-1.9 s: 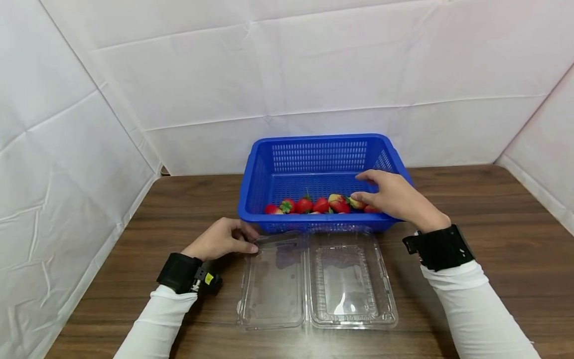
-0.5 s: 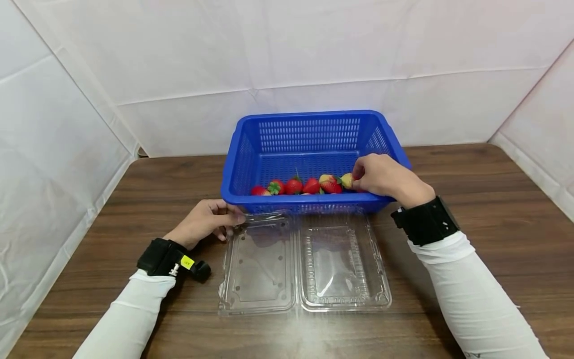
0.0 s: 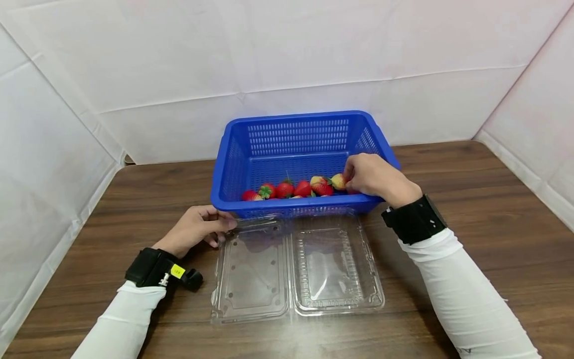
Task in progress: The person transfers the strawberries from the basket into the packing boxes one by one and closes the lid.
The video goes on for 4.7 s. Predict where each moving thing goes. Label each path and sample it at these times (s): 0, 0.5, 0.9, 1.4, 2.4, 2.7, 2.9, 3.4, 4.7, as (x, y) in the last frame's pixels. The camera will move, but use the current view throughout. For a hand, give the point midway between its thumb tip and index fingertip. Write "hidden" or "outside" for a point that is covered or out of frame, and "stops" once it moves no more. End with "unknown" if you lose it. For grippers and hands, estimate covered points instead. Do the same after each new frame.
large red strawberry: hidden hidden hidden hidden hidden hidden (346, 191) (349, 188) (330, 194)
right hand: (346, 183) (343, 189) (342, 189) (340, 193) (337, 195) (335, 192) (333, 188) (334, 181) (316, 204)

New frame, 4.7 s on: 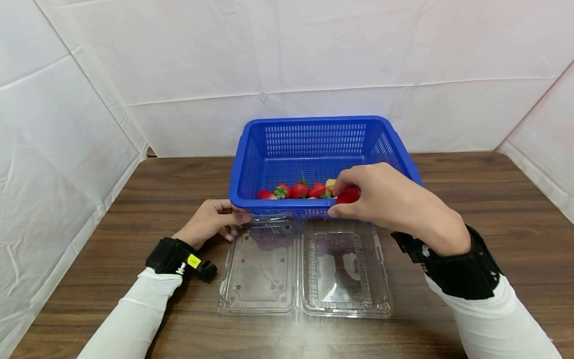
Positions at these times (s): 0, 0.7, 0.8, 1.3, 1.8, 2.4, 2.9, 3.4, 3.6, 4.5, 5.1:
large red strawberry: (348, 196) (336, 227) (333, 234) (326, 261) (323, 273) (318, 271) hidden hidden hidden (324, 287) (324, 287)
right hand: (333, 206) (324, 239) (323, 246) (320, 272) (324, 286) (321, 288) (320, 289) (319, 289) (319, 288) (315, 281) (310, 242)

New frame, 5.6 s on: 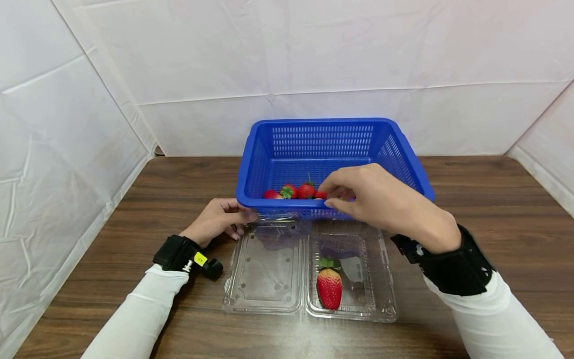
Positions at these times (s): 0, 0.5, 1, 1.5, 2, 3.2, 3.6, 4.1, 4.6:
right hand: (325, 201) (336, 185) (350, 178) (355, 178) (354, 181) (352, 188) (353, 191) (356, 190) (358, 193)

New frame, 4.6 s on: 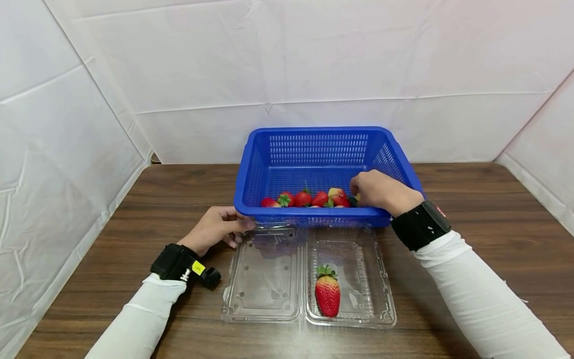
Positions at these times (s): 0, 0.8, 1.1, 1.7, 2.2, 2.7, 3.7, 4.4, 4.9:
red and yellow strawberry: (356, 198) (358, 199) (358, 198) (359, 187) (361, 183) (367, 176) (373, 178) (369, 177) (360, 186)
right hand: (354, 199) (355, 201) (354, 199) (352, 190) (354, 188) (359, 181) (364, 183) (360, 182) (351, 193)

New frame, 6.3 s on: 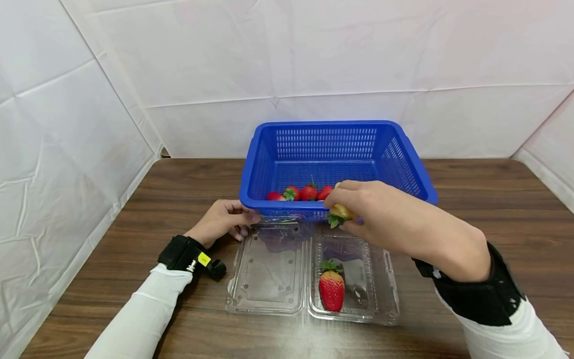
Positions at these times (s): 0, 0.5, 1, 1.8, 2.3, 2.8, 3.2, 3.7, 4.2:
red and yellow strawberry: (342, 212) (336, 223) (333, 232) (325, 245) (325, 248) (323, 250) (323, 252) stops
right hand: (335, 221) (332, 230) (330, 239) (327, 251) (331, 252) (332, 250) (332, 249) (331, 253) (331, 255)

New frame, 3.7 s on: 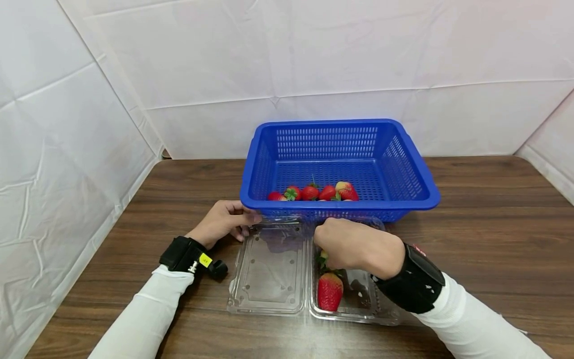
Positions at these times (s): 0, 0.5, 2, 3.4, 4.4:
red and yellow strawberry: (325, 255) (324, 256) hidden (338, 258) (338, 258)
right hand: (333, 253) (332, 255) (329, 259) (321, 214) (347, 188)

